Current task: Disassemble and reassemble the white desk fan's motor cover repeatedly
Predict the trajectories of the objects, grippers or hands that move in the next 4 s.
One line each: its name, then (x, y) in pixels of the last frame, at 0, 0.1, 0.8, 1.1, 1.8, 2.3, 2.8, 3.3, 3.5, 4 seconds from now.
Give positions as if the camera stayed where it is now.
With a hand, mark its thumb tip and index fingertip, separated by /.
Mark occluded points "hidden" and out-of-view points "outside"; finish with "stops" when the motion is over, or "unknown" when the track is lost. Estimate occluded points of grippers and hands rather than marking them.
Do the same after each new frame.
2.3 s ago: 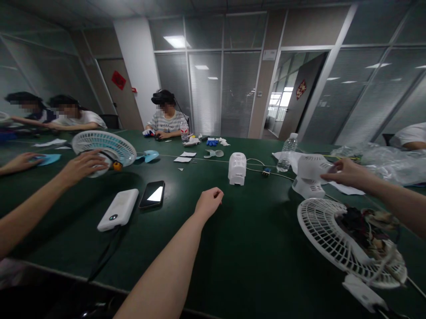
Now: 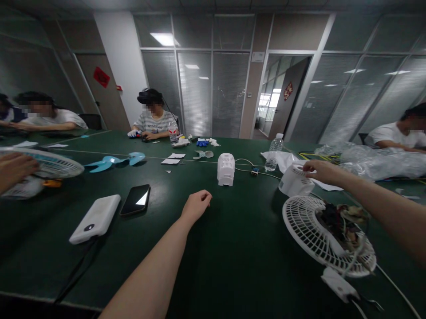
white desk fan body with grille, motor and cord: (328, 231) (328, 231) (328, 231) (318, 231) (227, 207) (229, 206) (229, 205) (235, 207) (236, 208) (239, 210)
white vented motor cover: (226, 167) (226, 167) (226, 167) (226, 167) (226, 167) (225, 164) (231, 157) (252, 175) (246, 183) (239, 185)
left hand: (210, 196)/(212, 199) (210, 196)/(212, 199) (211, 196)/(212, 199) (211, 196)/(212, 199) (211, 193)/(211, 185) (212, 193)/(214, 186) (213, 193)/(214, 185) (220, 196)/(220, 187) (218, 191)/(218, 181) (228, 198)/(226, 180)
right hand: (306, 174)/(304, 172) (306, 172)/(306, 172) (354, 212)/(340, 201) (358, 258)/(336, 215) (244, 208)/(237, 190) (225, 170)/(229, 154) (232, 160)/(241, 147) (264, 180)/(269, 166) (254, 189)/(262, 171) (251, 198)/(253, 178)

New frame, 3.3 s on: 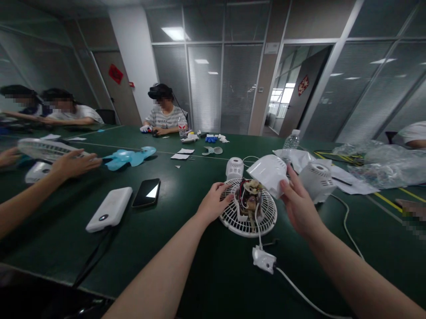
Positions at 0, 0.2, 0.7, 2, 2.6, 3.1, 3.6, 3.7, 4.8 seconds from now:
white vented motor cover: (268, 174) (261, 181) (254, 184) (253, 189) (254, 191) (255, 193) stops
left hand: (232, 194)/(231, 185) (230, 189)/(230, 178) (241, 197)/(239, 178) (249, 212)/(239, 178) (250, 213)/(239, 177) (251, 219)/(243, 179) (250, 220)/(241, 179) stops
right hand: (283, 179)/(288, 164) (271, 189)/(280, 170) (267, 199)/(269, 177) (266, 206)/(272, 183) (261, 210)/(269, 184) (257, 211)/(267, 182) (256, 213)/(264, 180) (256, 214)/(264, 180) (261, 215)/(264, 180)

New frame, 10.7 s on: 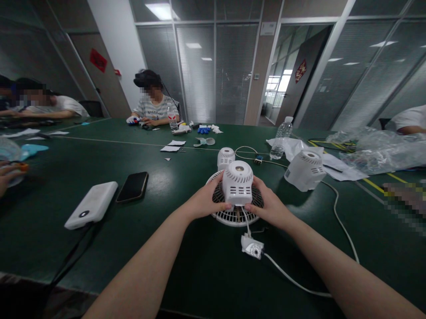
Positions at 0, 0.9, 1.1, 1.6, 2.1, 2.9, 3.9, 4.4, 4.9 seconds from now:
left hand: (230, 206)/(225, 172) (233, 206)/(226, 171) (233, 207)/(227, 171) (223, 192)/(227, 178) (224, 191)/(226, 180) (224, 192)/(223, 172) (233, 208)/(228, 175) stops

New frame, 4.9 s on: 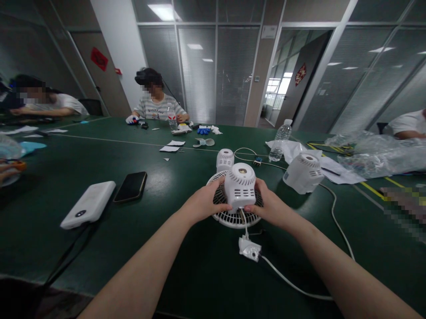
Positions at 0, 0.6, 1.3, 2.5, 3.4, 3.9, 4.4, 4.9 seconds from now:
white desk fan body with grille, motor and cord: (236, 201) (237, 199) (234, 202) (226, 204) (233, 198) (233, 198) (236, 197) (238, 202)
white vented motor cover: (240, 184) (239, 184) (243, 182) (236, 185) (238, 183) (230, 181) (228, 180) (232, 183)
left hand: (230, 207)/(227, 178) (223, 198)/(222, 184) (228, 195)/(224, 177) (223, 199)/(225, 177) (225, 190)/(223, 189) (226, 196)/(219, 177) (227, 204)/(217, 168) (226, 204)/(220, 170)
right hand: (246, 207)/(249, 175) (251, 199)/(263, 166) (249, 199)/(254, 175) (243, 205)/(248, 175) (255, 191)/(253, 190) (247, 217)/(233, 204) (245, 224)/(227, 211) (251, 199)/(249, 183)

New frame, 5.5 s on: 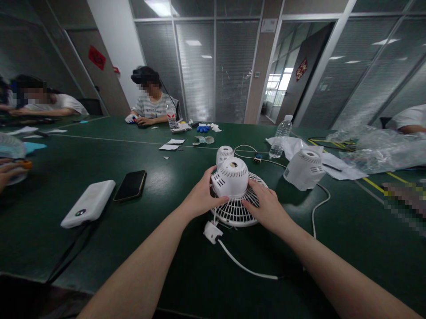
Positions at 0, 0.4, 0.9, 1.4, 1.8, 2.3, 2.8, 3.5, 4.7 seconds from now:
white desk fan body with grille, motor and cord: (238, 198) (238, 199) (238, 199) (237, 199) (237, 200) (229, 193) (228, 193) (229, 197) (357, 242)
white vented motor cover: (230, 178) (231, 178) (231, 178) (231, 180) (235, 183) (235, 179) (234, 179) (239, 180) (389, 234)
left hand: (226, 199)/(217, 166) (225, 198)/(218, 169) (226, 199)/(219, 170) (212, 174)/(216, 179) (218, 183)/(216, 191) (224, 192)/(223, 198) (222, 192)/(218, 171) (213, 181)/(214, 181) (204, 191)/(208, 187)
right hand: (245, 200)/(245, 180) (250, 197)/(248, 175) (250, 199)/(246, 178) (249, 193)/(251, 175) (250, 198)/(247, 201) (255, 201)/(244, 186) (254, 199)/(249, 177) (242, 200)/(252, 175) (391, 250)/(416, 231)

